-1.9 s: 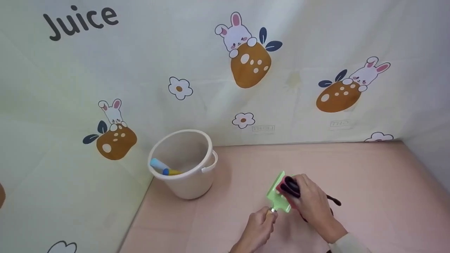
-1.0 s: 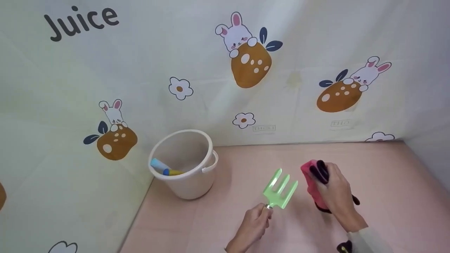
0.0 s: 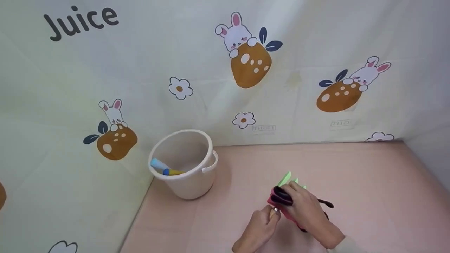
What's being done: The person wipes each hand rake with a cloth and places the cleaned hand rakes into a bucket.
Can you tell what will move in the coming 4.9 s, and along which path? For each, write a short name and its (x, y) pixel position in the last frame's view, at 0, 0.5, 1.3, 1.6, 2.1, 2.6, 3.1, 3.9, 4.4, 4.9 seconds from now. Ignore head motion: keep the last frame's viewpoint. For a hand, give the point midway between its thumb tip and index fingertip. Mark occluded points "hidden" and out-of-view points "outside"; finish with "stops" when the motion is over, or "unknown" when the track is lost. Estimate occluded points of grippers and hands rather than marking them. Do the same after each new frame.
green hand rake with wooden handle: (278, 204) (279, 204) (277, 205) (278, 203) (280, 203) (275, 199) (274, 190) (276, 188) (277, 190) (277, 194)
pink cloth with black trim: (284, 202) (282, 196) (286, 191) (288, 186) (294, 183) (307, 191) (294, 210) (292, 213) (296, 211) (304, 204)
left hand: (275, 218) (273, 218) (271, 220) (271, 219) (272, 219) (268, 215) (271, 205) (271, 202) (272, 203) (272, 208)
right hand: (275, 200) (276, 194) (281, 184) (284, 179) (290, 175) (302, 175) (286, 190) (286, 196) (291, 193) (302, 186)

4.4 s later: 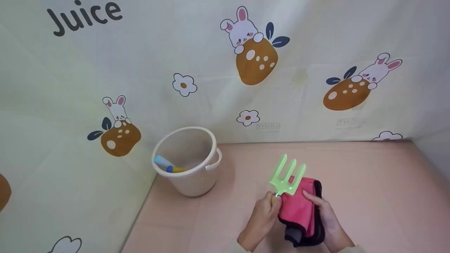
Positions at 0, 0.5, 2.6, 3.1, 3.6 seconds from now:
green hand rake with wooden handle: (281, 189) (282, 193) (286, 194) (285, 196) (286, 199)
pink cloth with black trim: (301, 211) (308, 204) hidden hidden (308, 207)
left hand: (276, 203) (277, 207) (280, 209) (280, 212) (280, 215)
right hand: (296, 192) (307, 186) unknown

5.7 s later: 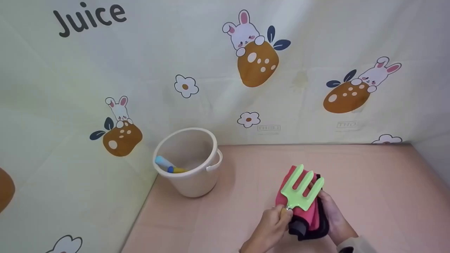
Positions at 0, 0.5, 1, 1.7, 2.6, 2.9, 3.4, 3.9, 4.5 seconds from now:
green hand rake with wooden handle: (294, 201) (294, 201) (295, 204) (295, 209) (285, 212) (278, 204) (281, 202) stops
pink cloth with black trim: hidden hidden hidden (317, 192) (323, 189) (318, 191) (290, 202) (290, 204) (291, 196)
left hand: (285, 218) (287, 219) (288, 222) (286, 227) (277, 228) (273, 220) (279, 216) (279, 219) (277, 221)

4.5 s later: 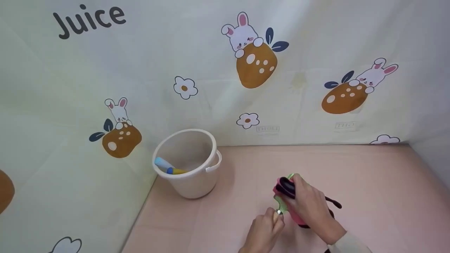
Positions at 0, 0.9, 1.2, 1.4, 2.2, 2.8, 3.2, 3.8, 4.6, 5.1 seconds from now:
pink cloth with black trim: (290, 197) (320, 190) (298, 202) (286, 206) (293, 202) (301, 193) (311, 189) (288, 204) (290, 204) (296, 200)
right hand: (283, 190) (313, 176) (288, 189) (277, 197) (284, 197) (295, 184) (305, 177) (280, 196) (283, 202) (288, 198)

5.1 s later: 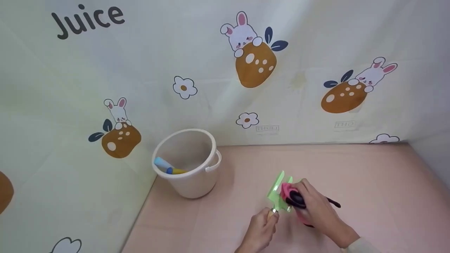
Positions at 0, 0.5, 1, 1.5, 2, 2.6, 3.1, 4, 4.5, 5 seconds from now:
green hand rake with wooden handle: (278, 204) (279, 207) (274, 202) (277, 202) (278, 206) (277, 206) (276, 205) (281, 209) (283, 199) (287, 200)
pink cloth with black trim: (295, 200) (304, 197) (319, 195) (293, 207) (286, 204) (286, 201) (285, 199) (312, 188) (307, 201) (302, 203)
right hand: (288, 197) (296, 189) (312, 181) (283, 197) (278, 201) (279, 195) (279, 191) (305, 176) (304, 186) unknown

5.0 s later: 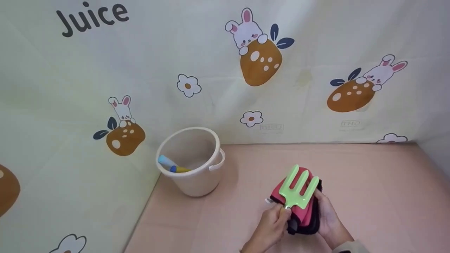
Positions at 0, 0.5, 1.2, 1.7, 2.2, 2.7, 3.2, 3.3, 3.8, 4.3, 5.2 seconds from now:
green hand rake with wooden handle: (292, 200) (290, 201) (287, 207) (283, 214) (266, 213) (233, 181) (203, 158) (198, 154) (194, 155) (192, 166) hidden
pink cloth with black trim: (307, 203) (302, 206) (314, 194) (318, 194) (326, 195) (328, 202) (329, 205) (329, 206) (327, 206) (327, 209) (333, 205)
left hand: (286, 216) (283, 218) (279, 223) (274, 231) (256, 227) (226, 194) (194, 171) (189, 168) (177, 165) (186, 166) (187, 156)

